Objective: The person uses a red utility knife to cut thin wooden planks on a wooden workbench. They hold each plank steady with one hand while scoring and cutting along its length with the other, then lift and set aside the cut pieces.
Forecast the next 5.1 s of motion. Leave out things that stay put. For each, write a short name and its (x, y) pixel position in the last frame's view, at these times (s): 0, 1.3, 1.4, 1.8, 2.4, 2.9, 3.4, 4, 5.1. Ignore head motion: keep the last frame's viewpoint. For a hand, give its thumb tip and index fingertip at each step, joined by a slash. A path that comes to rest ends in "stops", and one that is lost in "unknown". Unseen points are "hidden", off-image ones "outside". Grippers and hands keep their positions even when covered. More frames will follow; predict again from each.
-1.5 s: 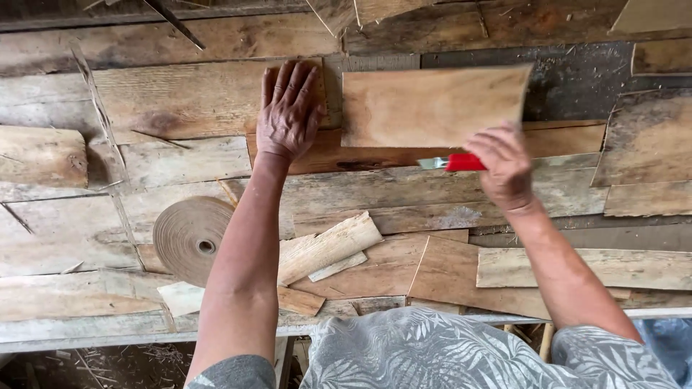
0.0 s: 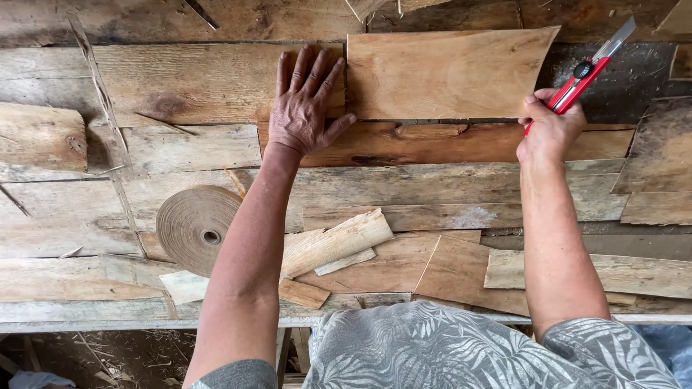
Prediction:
red utility knife: (576, 81) (564, 68) (567, 67) (564, 72) (561, 65) (564, 64) (533, 87) (576, 96) (584, 77)
thin rectangular light-brown wooden plank: (446, 75) (443, 77) (444, 77) (443, 82) (443, 81) (443, 83) (441, 77) (446, 72) (448, 119)
left hand: (357, 115)/(341, 60) (370, 96)/(353, 34) (372, 93)/(355, 37) (373, 93)/(356, 40) (370, 95)/(356, 46) (374, 100)/(357, 50) (381, 114)/(358, 48) (381, 131)/(359, 46) (386, 110)/(372, 104)
right hand: (527, 100)/(540, 96) (524, 101)/(532, 89) (524, 102)/(532, 90) (521, 105)/(528, 95) (522, 104)/(527, 93) (525, 107)/(528, 94) (517, 107)/(525, 93) (553, 121)/(585, 102) (504, 130)/(525, 115)

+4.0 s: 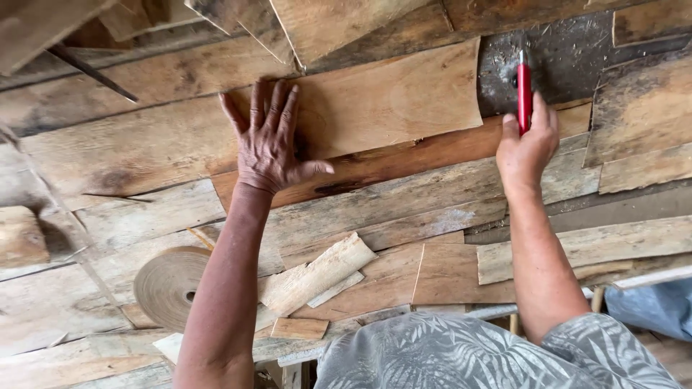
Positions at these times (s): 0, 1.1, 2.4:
red utility knife: (523, 92) (525, 75) hidden
thin rectangular light-brown wooden plank: (386, 98) (402, 140) (398, 114)
left hand: (335, 170)/(295, 90) (337, 145)/(322, 142) (335, 123)/(316, 79)
right hand: (509, 117)/(535, 94) (460, 139)/(477, 120) (450, 90)/(476, 62)

